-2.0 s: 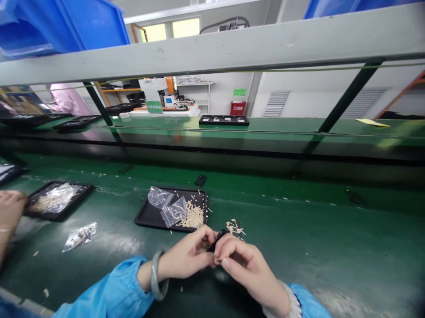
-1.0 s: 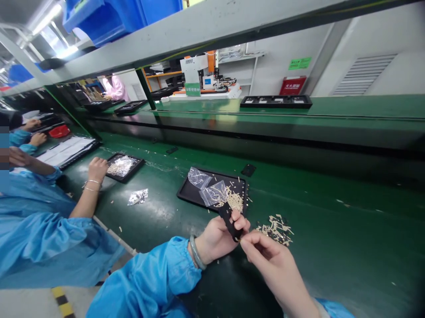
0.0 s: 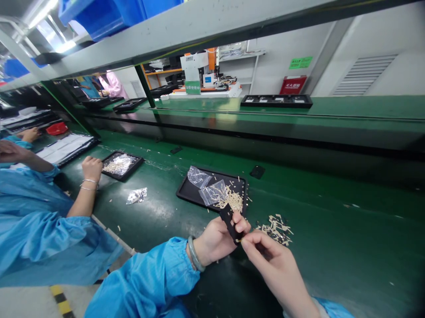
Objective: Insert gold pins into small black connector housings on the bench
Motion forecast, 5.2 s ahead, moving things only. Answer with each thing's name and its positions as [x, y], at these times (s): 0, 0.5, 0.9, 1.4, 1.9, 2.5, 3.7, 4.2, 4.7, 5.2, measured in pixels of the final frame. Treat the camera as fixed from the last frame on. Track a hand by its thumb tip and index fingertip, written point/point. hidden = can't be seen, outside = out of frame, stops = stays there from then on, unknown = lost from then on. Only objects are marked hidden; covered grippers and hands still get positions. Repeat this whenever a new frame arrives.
flat black connector housing: [231, 223] [234, 222] [239, 224] [240, 223] [240, 222] [241, 221] [248, 232] [247, 236] [251, 210] [279, 169]
left hand: [240, 224]/[233, 224] [243, 225]/[238, 223] [240, 218]/[240, 222] [240, 219]/[242, 222] [238, 218]/[242, 220] [238, 220]/[241, 221] [245, 227]/[250, 232] [240, 231]/[251, 235] [243, 231]/[254, 211] [244, 230]/[246, 224]
right hand: [243, 240]/[244, 251] [244, 240]/[246, 252] [249, 241]/[250, 251] [253, 239]/[254, 249] [258, 240]/[257, 248] [260, 247]/[255, 241] [254, 235]/[257, 245] [252, 241]/[258, 250] [259, 204]/[259, 209] [284, 200]/[280, 199]

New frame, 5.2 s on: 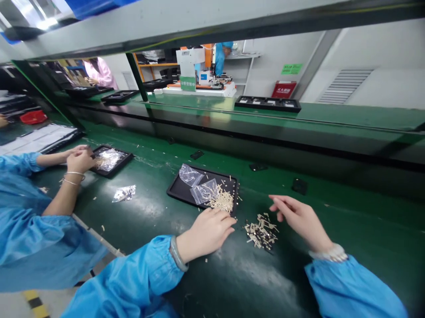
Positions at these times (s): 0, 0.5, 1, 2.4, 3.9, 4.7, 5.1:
small gold pin: hidden hidden hidden [230, 208] [221, 205] [224, 201] [237, 209]
left hand: [234, 229]/[236, 223] [253, 224]/[254, 227] [267, 228]/[263, 229] [224, 207]/[226, 213] [218, 206]/[224, 209] [217, 201]/[218, 206] [215, 194]/[218, 191]
right hand: [273, 200]/[269, 199] [281, 224]/[275, 222] [281, 225]/[274, 223] [235, 207]/[233, 208] [225, 207]/[221, 207] [225, 200]/[224, 207] [238, 209]/[243, 219]

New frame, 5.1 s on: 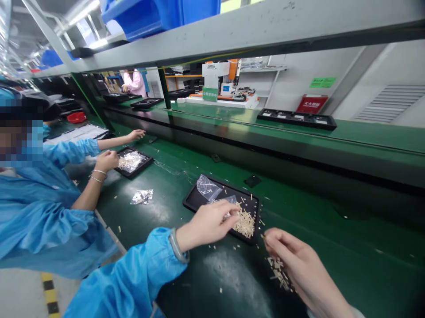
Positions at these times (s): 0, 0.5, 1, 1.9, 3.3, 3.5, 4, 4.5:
flat black connector housing: [216, 158] [221, 157] [224, 156] [307, 302] [283, 261] stops
small gold pin: [263, 236] hidden hidden [278, 299] [259, 266] stops
left hand: [237, 214]/[240, 210] [223, 161]/[224, 156] [227, 155]/[226, 151] [275, 253]/[274, 232] [259, 256]/[254, 245] [259, 258]/[255, 246] stops

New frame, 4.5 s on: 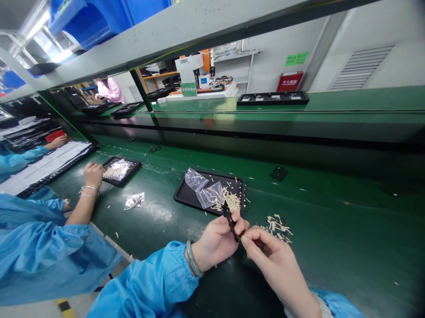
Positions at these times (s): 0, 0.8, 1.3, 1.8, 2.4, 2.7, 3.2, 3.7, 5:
flat black connector housing: [230, 220] [231, 221] [231, 220] [232, 221] [235, 220] [238, 218] [236, 219] [236, 222] [245, 228]
left hand: [236, 232]/[234, 222] [237, 233]/[236, 221] [238, 232]/[235, 222] [239, 228]/[236, 223] [238, 219]/[238, 220] [238, 219]/[240, 215] [237, 221]/[236, 218] [235, 224]/[231, 224] [240, 219]/[248, 224]
right hand: [242, 237]/[245, 249] [242, 238]/[247, 251] [242, 237]/[247, 252] [243, 237]/[248, 251] [244, 237]/[246, 247] [249, 235]/[250, 245] [254, 236]/[254, 246] [256, 240]/[253, 241] [258, 235]/[252, 233]

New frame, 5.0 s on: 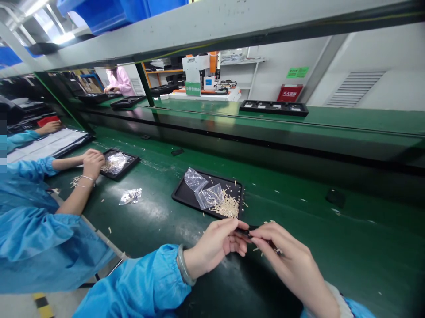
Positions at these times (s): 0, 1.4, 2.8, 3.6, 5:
flat black connector housing: [244, 232] [247, 241] [247, 206] [298, 180] [298, 180]
left hand: [240, 222]/[248, 228] [238, 236]/[251, 240] [241, 232]/[247, 213] [253, 232]/[252, 237] [261, 242]/[264, 242]
right hand: [258, 240]/[251, 238] [248, 246]/[256, 254] [259, 206]/[253, 205] [293, 233]/[288, 232] [275, 247]/[265, 243]

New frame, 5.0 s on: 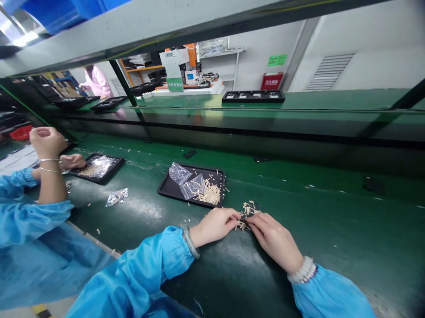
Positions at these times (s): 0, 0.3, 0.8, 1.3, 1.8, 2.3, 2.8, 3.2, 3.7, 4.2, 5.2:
small gold pin: hidden hidden hidden [221, 206] [210, 200] [216, 189] [205, 194] [204, 197] [208, 197] [211, 188] hidden
left hand: [239, 221]/[242, 221] [239, 221]/[243, 223] [237, 217]/[237, 218] [220, 206]/[221, 209] [205, 203]/[212, 203] [200, 191]/[201, 197] [202, 193]/[204, 198] [202, 198]/[206, 198] [202, 198]/[205, 201] [200, 196]/[203, 199] [175, 157]/[175, 160]
right hand: [251, 224]/[244, 222] [245, 226]/[240, 224] [248, 220]/[244, 220] [220, 209]/[222, 216] [213, 205]/[209, 203] [218, 190]/[220, 193] [209, 197]/[207, 195] [208, 199]/[205, 198] [211, 195]/[211, 197] [213, 193]/[210, 190] unknown

